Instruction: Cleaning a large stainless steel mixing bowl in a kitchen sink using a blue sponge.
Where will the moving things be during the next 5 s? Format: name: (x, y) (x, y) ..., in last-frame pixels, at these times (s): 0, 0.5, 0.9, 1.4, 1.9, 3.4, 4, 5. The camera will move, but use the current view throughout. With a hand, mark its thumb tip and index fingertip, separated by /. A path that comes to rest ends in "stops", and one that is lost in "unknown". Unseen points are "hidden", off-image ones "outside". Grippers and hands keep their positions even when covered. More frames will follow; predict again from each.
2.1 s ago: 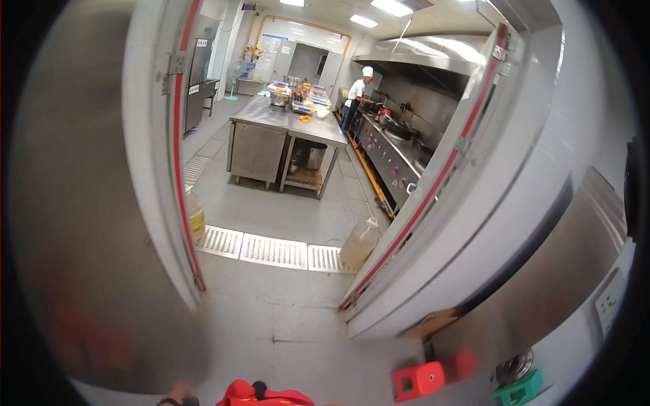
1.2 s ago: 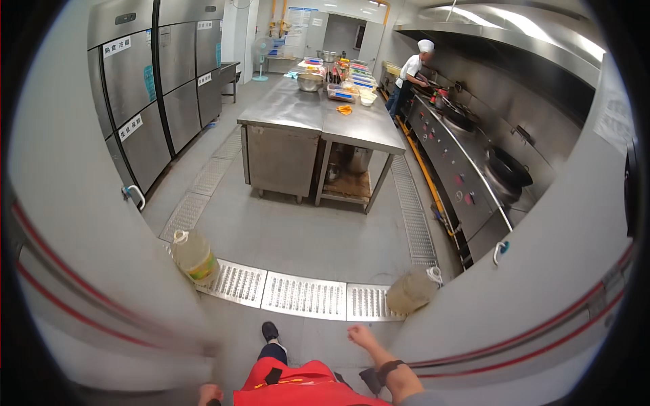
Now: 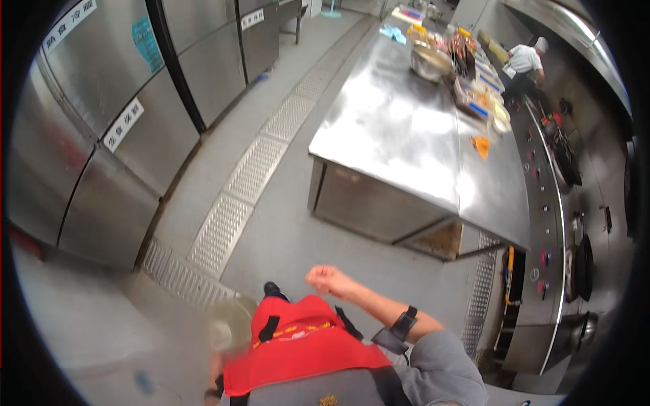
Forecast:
left hand: (226, 348)/(227, 352) (169, 217)/(173, 220) (207, 139)/(204, 143) (224, 111)/(220, 112) (274, 64)/(273, 66) (342, 17)/(342, 19) (323, 23)/(321, 23) outside
right hand: (309, 279)/(310, 281) (260, 157)/(253, 166) (281, 125)/(277, 132) (285, 123)/(284, 136) (301, 72)/(304, 82) (360, 29)/(359, 33) (377, 3)/(376, 6) (402, 5)/(401, 5)

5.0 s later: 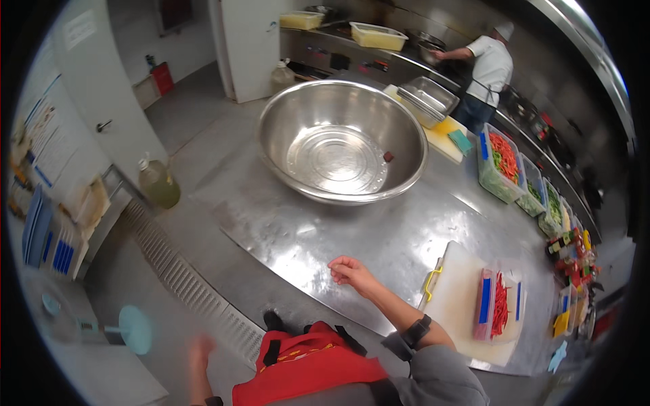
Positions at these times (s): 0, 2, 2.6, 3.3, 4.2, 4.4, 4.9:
large stainless steel mixing bowl: (341, 144) (292, 166) (298, 179) (299, 276) hidden hidden hidden
small dark red meat scrap: (388, 156) (343, 168) (343, 196) hidden hidden hidden hidden
left hand: (198, 331)/(204, 340) (226, 206)/(228, 201) (206, 203)/(210, 205) (243, 158)/(264, 166) unknown
right hand: (335, 266)/(329, 267) (391, 191)/(384, 194) (341, 245)/(348, 236) outside/(335, 391) unknown

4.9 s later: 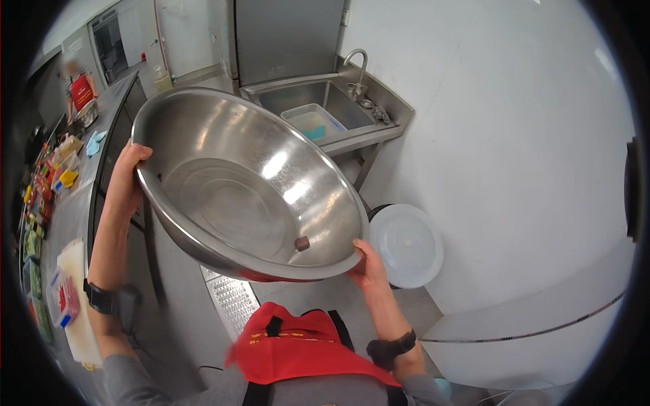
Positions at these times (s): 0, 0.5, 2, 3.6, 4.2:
large stainless steel mixing bowl: (249, 186) (258, 93) (265, 83) (272, 86) (277, 116)
blue cleaning cloth: (315, 132) hidden (319, 156) (314, 137) (314, 137)
small dark red meat scrap: (302, 244) (293, 133) (290, 96) (299, 150) hidden
left hand: (143, 147)/(149, 146) (193, 58)/(194, 59) (249, 61)/(225, 70) (244, 88)/(235, 84) (223, 102)/(223, 100)
right hand: (358, 240)/(347, 235) (333, 149)/(323, 152) (323, 173)/(314, 168) (302, 146)/(299, 151) (355, 133)/(351, 130)

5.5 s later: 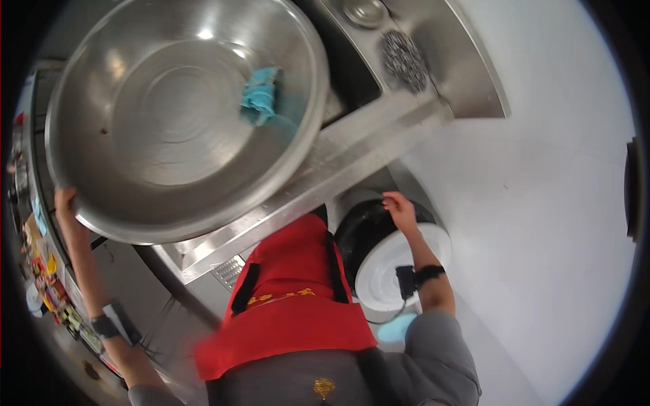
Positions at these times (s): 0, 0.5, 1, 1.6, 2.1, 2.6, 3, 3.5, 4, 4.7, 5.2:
large stainless steel mixing bowl: (186, 114) (172, 97) (172, 96) (172, 94) (174, 95) (174, 92) (178, 86) stops
blue cleaning cloth: (261, 95) (261, 95) (261, 95) (261, 95) (261, 95) (261, 95) (261, 95) (261, 95) (273, 99) (209, 145) (219, 146)
left hand: (68, 189)/(72, 183) (103, 197)/(92, 179) (111, 202)/(102, 183) (108, 200)/(100, 180) (111, 198)/(100, 178) (111, 192)/(95, 173) (129, 248)/(113, 246) (243, 314)/(242, 320) (236, 322)/(230, 326) (211, 312)/(208, 314) (198, 317)/(196, 318)
right hand: (388, 200)/(385, 195) (340, 25)/(353, 11) outside (355, 1)/(361, 1) (352, 2)/outside outside outside outside (287, 117)/(274, 71) (206, 125)/(214, 127) (192, 111)/(213, 103)

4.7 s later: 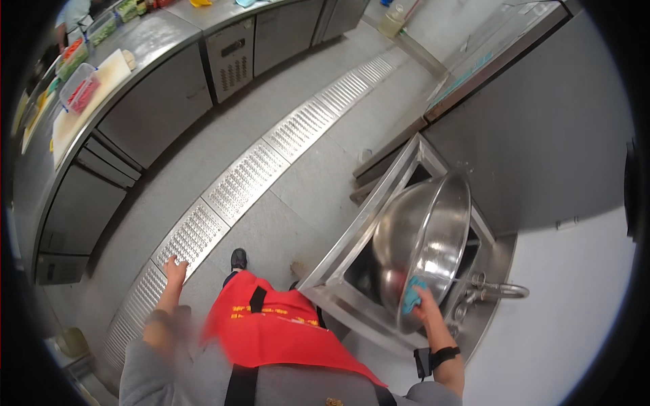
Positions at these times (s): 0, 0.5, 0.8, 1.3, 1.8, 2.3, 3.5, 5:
blue cleaning cloth: (413, 294) (422, 306) (435, 290) (458, 257) (394, 122) (391, 132) (346, 156) (355, 167)
left hand: (186, 264)/(176, 255) (160, 236)/(153, 228) (150, 231)/(144, 223) (165, 180)/(160, 173) (217, 120)/(214, 115) (235, 78)/(232, 76) (248, 56)/(246, 56) (250, 55)/(249, 56)
right hand: (417, 285)/(410, 285) (429, 282)/(423, 282) (428, 281)/(427, 281) (473, 263)/(472, 256) (408, 128)/(399, 127) (399, 136)/(397, 144) (350, 157)/(351, 159) (351, 164)/(357, 168)

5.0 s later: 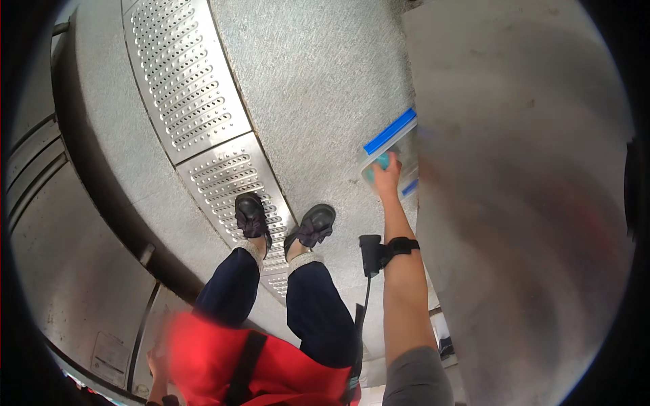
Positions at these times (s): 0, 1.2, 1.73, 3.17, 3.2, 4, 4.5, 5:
blue cleaning cloth: (383, 161) hidden hidden (493, 371) (500, 363) (540, 323) (457, 397) (497, 373)

